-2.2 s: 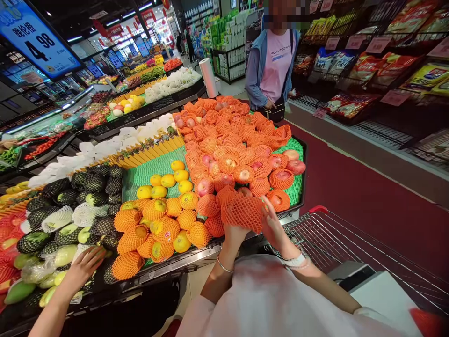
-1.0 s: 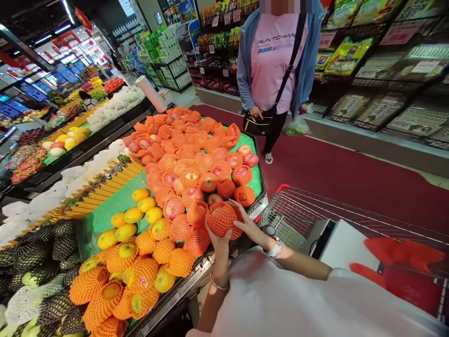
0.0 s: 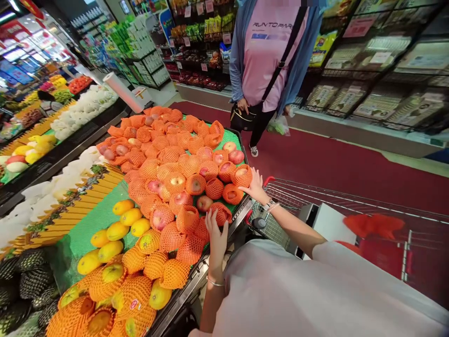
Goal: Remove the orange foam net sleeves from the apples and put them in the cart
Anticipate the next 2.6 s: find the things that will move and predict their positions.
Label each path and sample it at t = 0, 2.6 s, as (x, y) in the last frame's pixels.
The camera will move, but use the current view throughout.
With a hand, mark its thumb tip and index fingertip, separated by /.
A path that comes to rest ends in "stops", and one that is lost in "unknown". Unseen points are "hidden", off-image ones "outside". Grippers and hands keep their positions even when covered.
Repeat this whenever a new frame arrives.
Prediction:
apple in orange foam net: (241, 176) (241, 187)
apple in orange foam net: (220, 214) (218, 253)
left hand: (224, 221)/(217, 210) (212, 243)/(211, 242)
right hand: (238, 187)/(249, 169) (221, 250)/(225, 247)

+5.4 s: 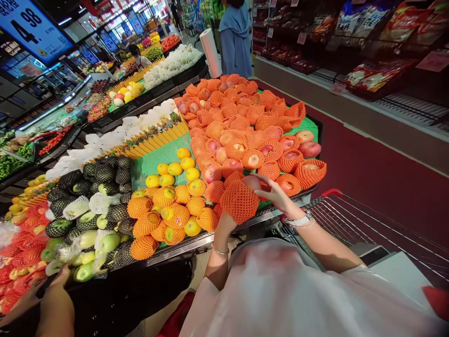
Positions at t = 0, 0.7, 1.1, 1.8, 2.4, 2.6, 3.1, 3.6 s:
apple in orange foam net: (239, 200) (245, 200) (252, 195) (244, 205) (236, 199) (242, 194) (255, 183) (257, 182)
left hand: (245, 201)/(240, 193) (257, 203)/(247, 192) (258, 211)/(256, 206) (250, 218)/(236, 193) (223, 197)/(227, 192) (230, 196)/(230, 190) unknown
right hand: (252, 191)/(248, 175) (262, 194)/(263, 197) (255, 200)/(257, 183) (243, 220)/(239, 194) (240, 213)/(236, 195) (249, 207)/(245, 191) (268, 180)/(260, 173) (255, 195)/(250, 171)

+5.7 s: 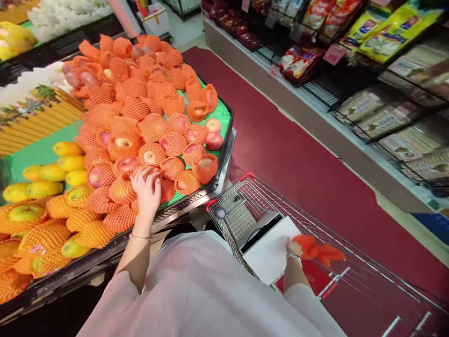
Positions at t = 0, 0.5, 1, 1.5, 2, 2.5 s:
orange foam net sleeve: (306, 246) (282, 248) (257, 250) (189, 183) (145, 200) (137, 199)
left hand: (159, 179)/(160, 174) (151, 186)/(157, 182) (141, 191)/(147, 187) (144, 208)/(136, 188) (151, 212)/(143, 194) (143, 227)/(144, 226)

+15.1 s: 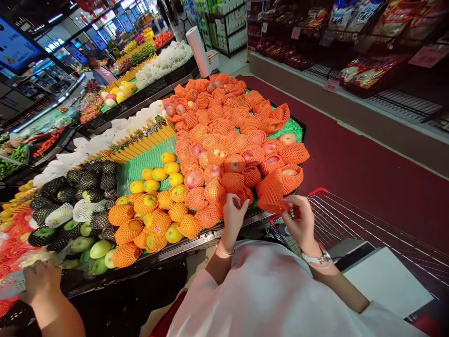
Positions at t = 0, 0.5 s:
orange foam net sleeve: (272, 193) (262, 191)
left hand: (248, 199)/(242, 205) (250, 206)/(257, 207)
right hand: (283, 208)/(281, 201) (261, 211)/(259, 204)

